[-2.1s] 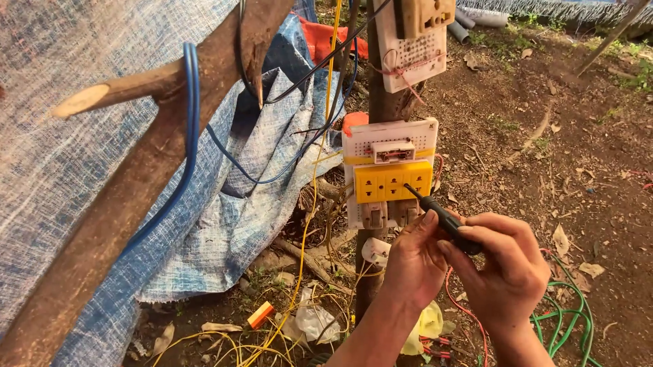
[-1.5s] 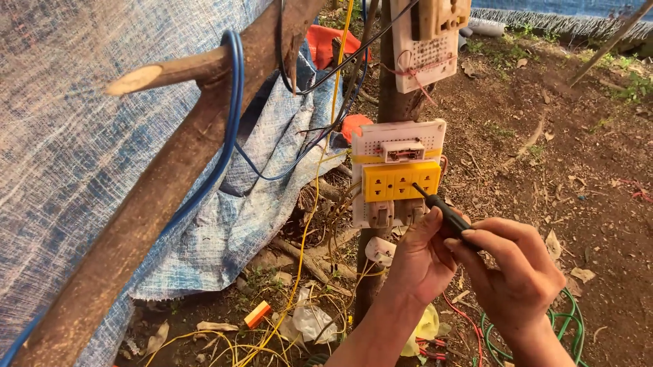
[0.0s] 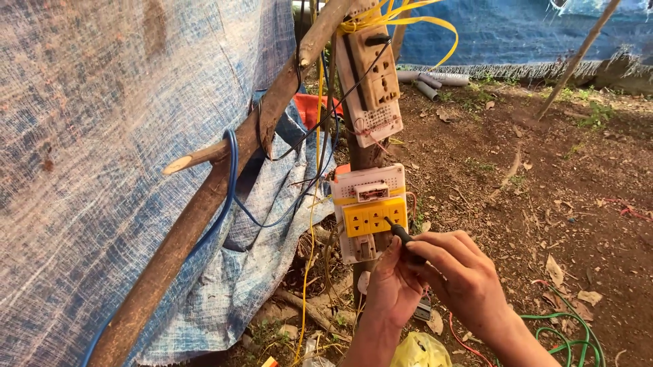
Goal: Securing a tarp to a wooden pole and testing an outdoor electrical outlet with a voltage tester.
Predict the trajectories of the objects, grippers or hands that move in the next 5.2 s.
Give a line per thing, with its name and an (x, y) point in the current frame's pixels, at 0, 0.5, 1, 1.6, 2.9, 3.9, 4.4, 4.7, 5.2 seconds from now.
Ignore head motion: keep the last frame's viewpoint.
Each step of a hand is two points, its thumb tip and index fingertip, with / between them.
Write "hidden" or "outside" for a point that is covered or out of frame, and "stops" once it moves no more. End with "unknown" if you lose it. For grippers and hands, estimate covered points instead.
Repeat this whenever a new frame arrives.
left hand: (397, 240)/(408, 240) (395, 242)/(407, 233) (399, 242)/(408, 226) (396, 242)/(407, 228) (411, 244)/(420, 234) (413, 240)/(424, 235) (409, 241)/(421, 235) (411, 243)/(423, 236) (419, 243)/(428, 233)
right hand: (410, 263)/(412, 245) (408, 267)/(416, 251) (417, 267)/(407, 251) (411, 273)/(419, 248) (417, 270)/(421, 246) (432, 272)/(415, 253) (422, 276)/(423, 241) (425, 276)/(433, 241) (424, 266)/(424, 247)

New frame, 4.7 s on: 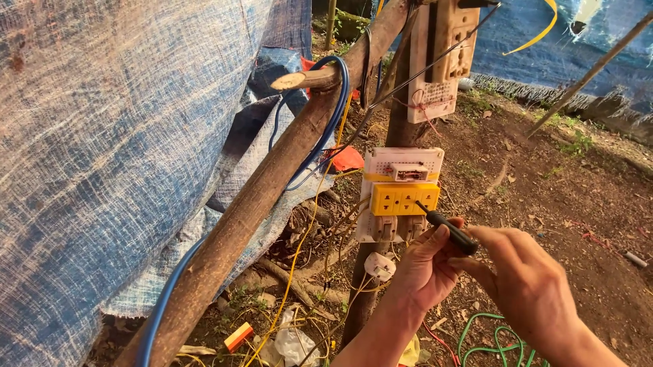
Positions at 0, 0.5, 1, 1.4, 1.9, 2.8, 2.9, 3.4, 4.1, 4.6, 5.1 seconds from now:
black screwdriver-style tester: (447, 227) (449, 225) (448, 228) (448, 227) (449, 226) (446, 224) (449, 226) (448, 224) (440, 224) (428, 222) (424, 219)
left hand: (445, 230)/(456, 226) (452, 232)/(461, 223) (450, 232)/(460, 225) (449, 233)/(459, 225) (452, 234)/(462, 225) (450, 232)/(460, 225) (452, 233)/(462, 224) (452, 231)/(462, 223) (446, 230)/(455, 224) (433, 225)/(441, 221) (420, 220)/(424, 209)
right hand: (460, 265)/(476, 231) (463, 255)/(467, 236) (463, 267)/(468, 232) (465, 264)/(470, 237) (472, 257)/(470, 237) (473, 263)/(462, 241) (463, 259)/(471, 233) (484, 258)/(471, 237) (480, 261)/(465, 241) (465, 255)/(454, 234) (455, 245)/(441, 230)

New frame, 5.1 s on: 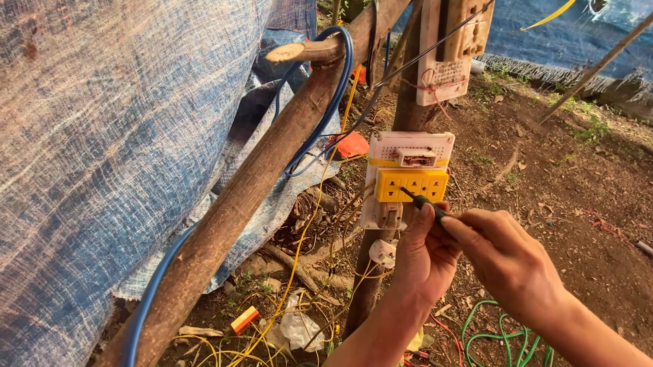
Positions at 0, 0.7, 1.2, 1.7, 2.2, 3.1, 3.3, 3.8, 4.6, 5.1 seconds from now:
right hand: (464, 236)/(450, 220) (449, 249)/(452, 212) (466, 247)/(459, 221) (453, 243)/(442, 234) (433, 248)/(441, 214) (455, 234)/(445, 214) (435, 250)/(438, 210) (457, 240)/(448, 219) (462, 241)/(440, 225) (447, 237)/(452, 219)

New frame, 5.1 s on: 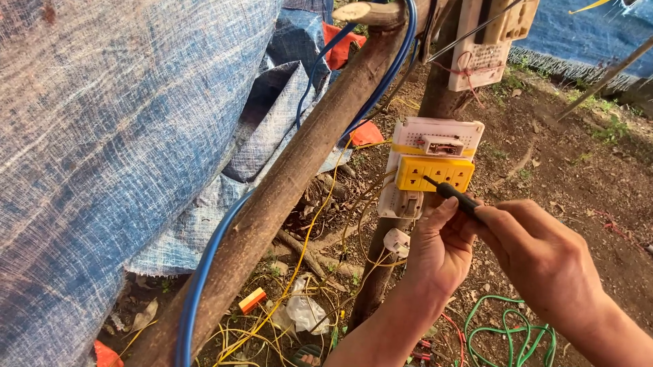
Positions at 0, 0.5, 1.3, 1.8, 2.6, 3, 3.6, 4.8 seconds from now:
black screwdriver-style tester: (456, 198) (457, 199) (490, 194) (488, 193) (483, 202) (481, 208) (483, 208) (468, 204)
left hand: (457, 202)/(449, 186) (454, 206)/(444, 185) (394, 188)/(391, 149) (402, 189)/(405, 154) (460, 204)/(471, 217) (475, 207)/(487, 214) (480, 213)/(483, 203) (474, 213)/(478, 200)
right hand: (473, 227)/(480, 210) (481, 232)/(469, 220) (519, 217)/(521, 211) (511, 210)/(517, 206) (507, 231)/(497, 227) (506, 242)/(511, 223) (498, 239)/(511, 219) (490, 233)/(499, 218)

